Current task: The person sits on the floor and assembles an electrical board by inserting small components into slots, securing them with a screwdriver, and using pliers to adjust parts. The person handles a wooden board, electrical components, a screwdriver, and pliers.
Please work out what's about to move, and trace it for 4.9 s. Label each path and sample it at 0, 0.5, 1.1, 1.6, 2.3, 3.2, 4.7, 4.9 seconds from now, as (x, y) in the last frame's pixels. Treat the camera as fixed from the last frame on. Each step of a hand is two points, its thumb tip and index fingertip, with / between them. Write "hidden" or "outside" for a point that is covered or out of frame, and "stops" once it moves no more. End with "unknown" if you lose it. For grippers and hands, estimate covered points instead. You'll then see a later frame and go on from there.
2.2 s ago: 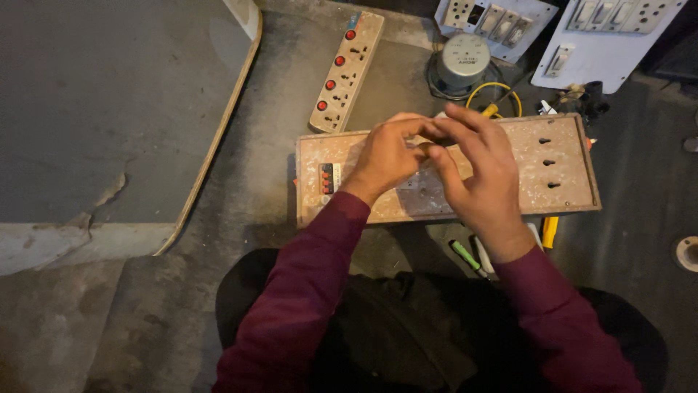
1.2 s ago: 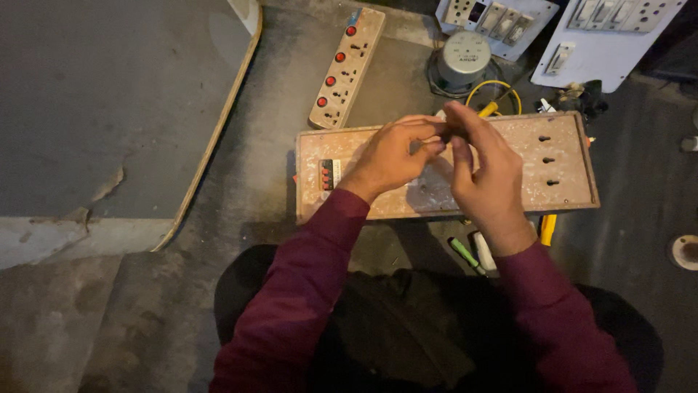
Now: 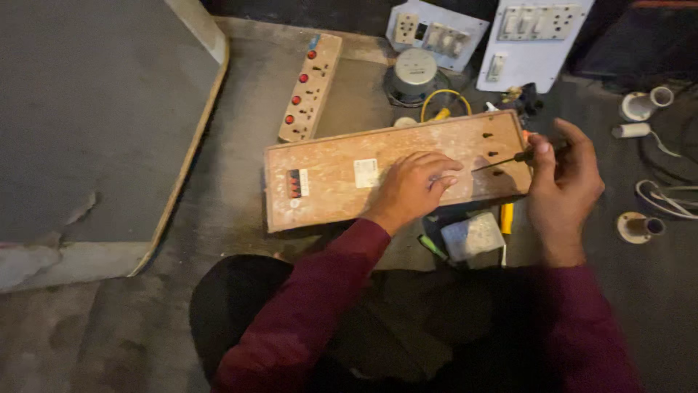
dark green-handled screwdriver: (521, 156) (549, 173) (549, 174) (545, 174) (539, 160) (539, 161) (557, 170) (548, 176)
left hand: (452, 181)/(458, 168) (521, 183)/(527, 172) (526, 180)/(532, 170) (524, 180)/(535, 171) (537, 168)/(535, 153) (528, 172)/(537, 159) (534, 176)/(548, 167) (523, 185)/(542, 166)
right hand: (542, 142)/(554, 125) (575, 160)/(587, 140) (572, 160)/(582, 141) (563, 160)/(578, 140) (547, 159)/(555, 137) (553, 168)/(553, 147) (570, 169)/(575, 156) (564, 174)/(569, 160)

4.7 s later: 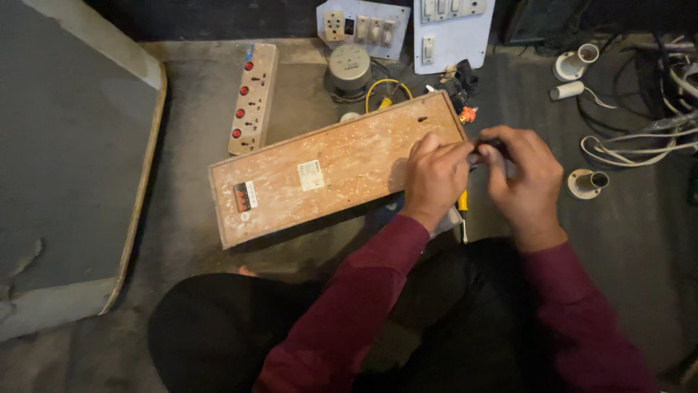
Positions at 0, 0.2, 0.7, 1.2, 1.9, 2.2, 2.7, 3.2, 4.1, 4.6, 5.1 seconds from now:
dark green-handled screwdriver: (480, 147) (470, 155) (334, 174) (255, 186) (233, 203) (230, 204) (225, 210) (220, 219) (220, 221) (223, 215) (219, 221)
left hand: (463, 156)/(474, 146) (453, 166)/(466, 146) (330, 190)/(332, 172) (261, 204)/(267, 192) (245, 214)/(249, 204) (244, 215)/(245, 204) (248, 217)/(242, 206) (243, 222)/(233, 208) (237, 225)/(233, 222) (240, 219)/(235, 206) (242, 223)/(235, 208)
right hand: (489, 145)/(489, 133) (481, 151)/(481, 137) (331, 177)/(333, 160) (245, 191)/(241, 173) (222, 210)/(216, 191) (221, 211)/(214, 190) (222, 220)/(211, 205) (229, 225)/(210, 212) (212, 233)/(212, 216) (219, 227)/(205, 210) (219, 234)/(198, 218)

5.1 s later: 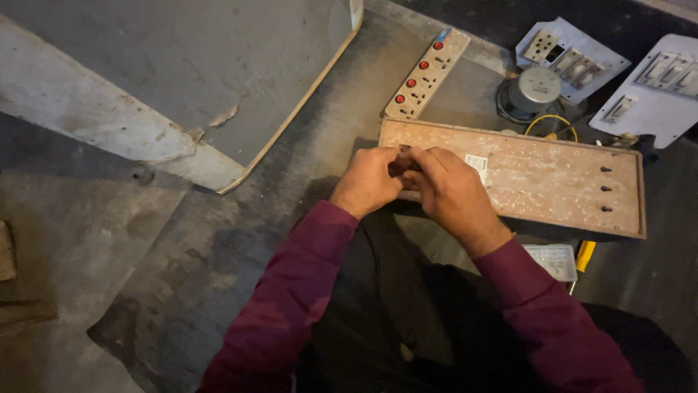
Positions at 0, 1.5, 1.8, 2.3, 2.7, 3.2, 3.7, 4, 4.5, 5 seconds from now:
dark green-handled screwdriver: (401, 165) (389, 191) (394, 176) (400, 173) (407, 162) (401, 168) (411, 157) (419, 170) (475, 170) (542, 181)
left hand: (408, 176)/(406, 160) (401, 186)/(398, 190) (403, 186)/(401, 176) (401, 157)/(408, 168) (408, 176)/(406, 166) (403, 187)/(404, 176) (410, 181)/(414, 166) (410, 181)/(413, 168) (428, 185)/(426, 168) (482, 185)/(483, 178)
right hand: (410, 176)/(408, 153) (375, 173)/(379, 178) (374, 163)/(377, 174) (390, 156)/(390, 169) (404, 139)/(402, 149) (399, 141)/(403, 163) (417, 159)/(427, 148) (416, 170)/(434, 159) (499, 169)/(518, 160) (570, 176)/(587, 166)

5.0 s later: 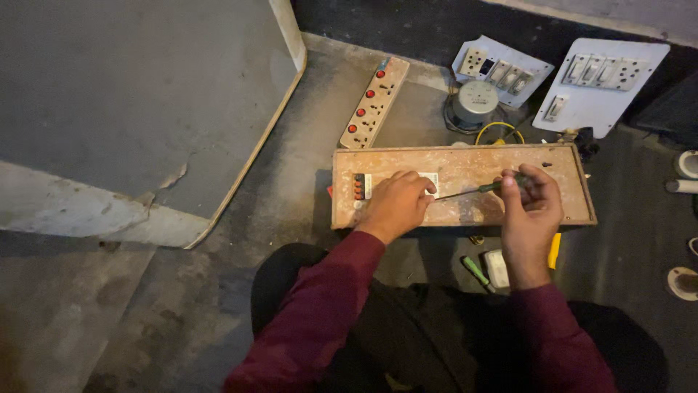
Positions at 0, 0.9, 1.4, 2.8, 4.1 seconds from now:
dark green-handled screwdriver: (483, 189) (465, 185) (489, 166) (483, 173) (476, 169)
left hand: (430, 200)/(430, 194) (424, 185)/(424, 181) (424, 180)/(433, 163) (429, 184)/(436, 167) (413, 183)/(436, 167)
right hand: (506, 181)/(520, 169) (461, 187)/(463, 173) (487, 161)/(492, 157) (475, 170)/(485, 167) (462, 167)/(471, 162)

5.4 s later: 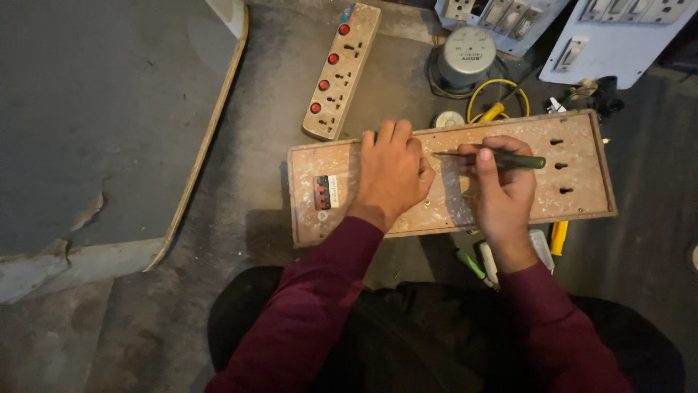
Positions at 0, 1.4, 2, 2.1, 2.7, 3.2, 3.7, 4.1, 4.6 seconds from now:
right hand: (484, 152)/(489, 140) (473, 158)/(479, 146) (475, 158)/(481, 147) (474, 158)/(480, 148) (473, 158)/(479, 145) (472, 156)/(478, 146) (468, 156)/(473, 149) (474, 154)/(477, 150) (467, 157)/(473, 151)

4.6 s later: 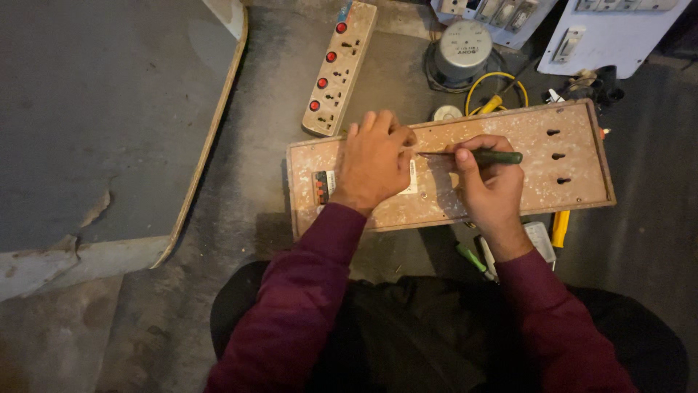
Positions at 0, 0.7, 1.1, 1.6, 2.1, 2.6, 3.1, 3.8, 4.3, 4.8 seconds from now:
dark green-handled screwdriver: (470, 156) (460, 157) (457, 153) (457, 148) (458, 146) (474, 144) (562, 122) (606, 82) (597, 67) (593, 72)
left hand: (409, 157)/(410, 143) (427, 211)/(415, 125) (425, 214)/(409, 120) (427, 214)/(410, 121) (420, 155)/(432, 144) (434, 155)/(435, 149) (503, 143)/(508, 133) (541, 107)/(547, 91) (567, 92)/(577, 70) (551, 88)/(568, 70)
right hand: (461, 152)/(466, 145) (444, 156)/(452, 146) (445, 151)/(455, 141) (450, 148)/(487, 110) (451, 149)/(470, 120) (471, 139)/(477, 129) (566, 109)/(590, 101) (623, 72)/(664, 39) (616, 62)/(644, 29) (612, 54)/(639, 17)

